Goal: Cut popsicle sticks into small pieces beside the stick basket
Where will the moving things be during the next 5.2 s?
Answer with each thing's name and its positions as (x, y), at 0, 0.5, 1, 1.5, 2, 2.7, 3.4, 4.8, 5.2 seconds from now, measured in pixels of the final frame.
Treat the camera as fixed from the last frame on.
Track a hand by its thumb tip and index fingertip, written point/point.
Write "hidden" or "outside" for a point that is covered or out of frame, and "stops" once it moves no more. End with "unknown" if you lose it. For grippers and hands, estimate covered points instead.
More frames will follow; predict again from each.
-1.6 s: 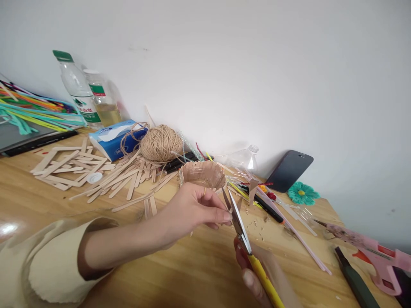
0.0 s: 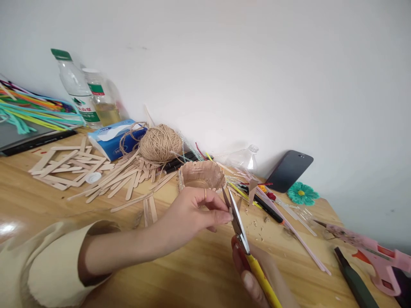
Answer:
scissors with red and yellow handles: (247, 250) (245, 250) (262, 242) (264, 242) (263, 243) (268, 244) (270, 244) (266, 253) (278, 237)
small popsicle stick piece: (232, 213) (230, 212) (230, 208) (228, 211) (227, 211) (228, 210) (228, 210) (229, 206) (229, 203)
left hand: (235, 217)/(230, 220) (236, 217)/(228, 218) (235, 213)/(228, 214) (233, 216)/(235, 213) (230, 218)/(235, 216) (229, 212)/(234, 214) (227, 213)/(231, 216) (230, 210)/(231, 209) (230, 206)/(225, 210)
right hand: (243, 277)/(226, 260) (240, 274)/(235, 269) (241, 245)/(262, 252) (251, 241)/(271, 246) (256, 242)/(273, 247) (256, 242)/(277, 247) (259, 246)/(281, 255) (254, 252)/(274, 264) (258, 239)/(278, 257)

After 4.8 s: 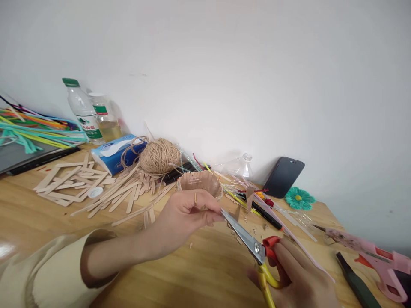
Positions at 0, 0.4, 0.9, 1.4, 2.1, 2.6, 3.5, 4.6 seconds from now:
scissors with red and yellow handles: (263, 259) (274, 243) (255, 232) (246, 238) (258, 237) (251, 239) (237, 248) (245, 236)
small popsicle stick piece: (223, 214) (223, 210) (226, 243) (224, 248) (228, 237) (226, 216) (220, 206) (219, 207)
left hand: (224, 217)/(225, 216) (224, 214)/(220, 218) (222, 246)/(219, 246) (217, 256)/(218, 255) (228, 237)/(224, 239) (227, 213)/(224, 218) (220, 204)/(217, 209) (220, 206)/(217, 202)
right hand: (251, 259)/(271, 271) (255, 246)/(275, 264) (231, 246)/(233, 246) (228, 253)/(235, 261) (227, 242)/(239, 253) (234, 251)/(237, 263) (223, 267)/(216, 264) (236, 247)/(244, 279)

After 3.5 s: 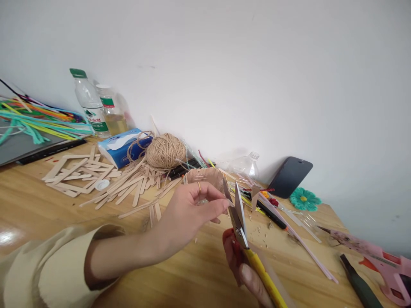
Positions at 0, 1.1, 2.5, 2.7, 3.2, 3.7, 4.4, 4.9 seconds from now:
scissors with red and yellow handles: (245, 246) (255, 234) (260, 232) (249, 237) (240, 241) (241, 241) (242, 242) (246, 244)
small popsicle stick piece: (231, 204) (229, 204) (232, 230) (231, 211) (229, 203) stops
left hand: (231, 202)/(228, 206) (230, 204)/(227, 200) (233, 230)/(232, 233) (234, 211)/(230, 213) (230, 202)/(227, 206) (229, 202)/(226, 205) (229, 205)/(226, 206) (232, 204)/(230, 206)
right hand: (232, 264)/(222, 260) (247, 245)/(253, 277) (235, 237)/(243, 254) (237, 248)/(233, 255) (226, 253)/(224, 250) (227, 252)/(231, 257) (229, 254)/(231, 255) (232, 255)/(235, 259)

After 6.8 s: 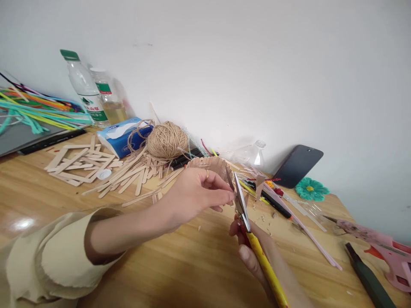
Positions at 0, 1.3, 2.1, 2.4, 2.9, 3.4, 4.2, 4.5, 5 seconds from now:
left hand: (236, 197)/(231, 196) (237, 195)/(231, 196) (236, 194)/(231, 196) (237, 195)/(231, 199) (235, 194)/(229, 197) (238, 195)/(231, 198) (233, 196)/(229, 198) (227, 199)/(226, 201) (234, 199)/(230, 199)
right hand: (240, 245)/(229, 238) (234, 245)/(236, 247) (235, 246)/(229, 240) (234, 243)/(229, 241) (237, 244)/(230, 243) (236, 243)/(239, 251) (234, 241)/(238, 249) (232, 244)/(239, 251) (229, 241)/(243, 251)

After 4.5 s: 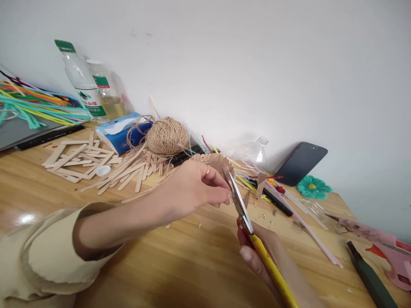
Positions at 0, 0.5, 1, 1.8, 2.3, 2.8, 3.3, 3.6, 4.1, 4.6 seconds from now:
scissors with red and yellow handles: (250, 234) (250, 233) (250, 233) (275, 216) (259, 223) (263, 219) stops
small popsicle stick piece: (231, 194) (233, 194) (234, 195) (238, 193) (228, 210) (221, 222) (229, 220) (229, 221) (238, 217) (242, 215)
small popsicle stick piece: (168, 226) (168, 226) (168, 226) (168, 226) (168, 226) (168, 226) (168, 226) (194, 222) (236, 217) (249, 217)
left hand: (229, 197)/(228, 199) (236, 197)/(232, 197) (235, 198)/(232, 199) (242, 194)/(236, 194) (220, 227)/(219, 232) (216, 220)/(217, 225) (198, 223)/(202, 226) (197, 228)/(202, 233) (230, 217)/(228, 213) (240, 216)/(236, 215)
right hand: (234, 243)/(241, 250) (231, 240)/(245, 250) (228, 237)/(245, 251) (254, 224)/(270, 238) (265, 228)/(259, 217) (227, 226)/(221, 227) (230, 219)/(227, 222) (230, 219)/(229, 223) (240, 216)/(236, 220) (243, 216)/(239, 218)

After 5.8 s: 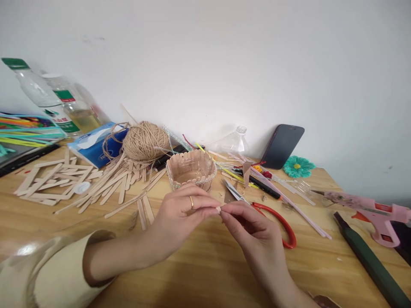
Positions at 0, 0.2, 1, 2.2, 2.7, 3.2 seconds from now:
small popsicle stick piece: (220, 210) (220, 211) (221, 211) (188, 203) (187, 204) hidden
small popsicle stick piece: (218, 209) (218, 209) (222, 208) (182, 208) (181, 209) hidden
popsicle stick basket: (191, 172) (191, 172) (191, 172) hidden hidden (190, 192)
right hand: (222, 213)/(214, 211) (221, 214)/(216, 216) (222, 212)/(218, 219) (193, 206)/(189, 213) (192, 205)/(189, 217) (196, 202)/(195, 210)

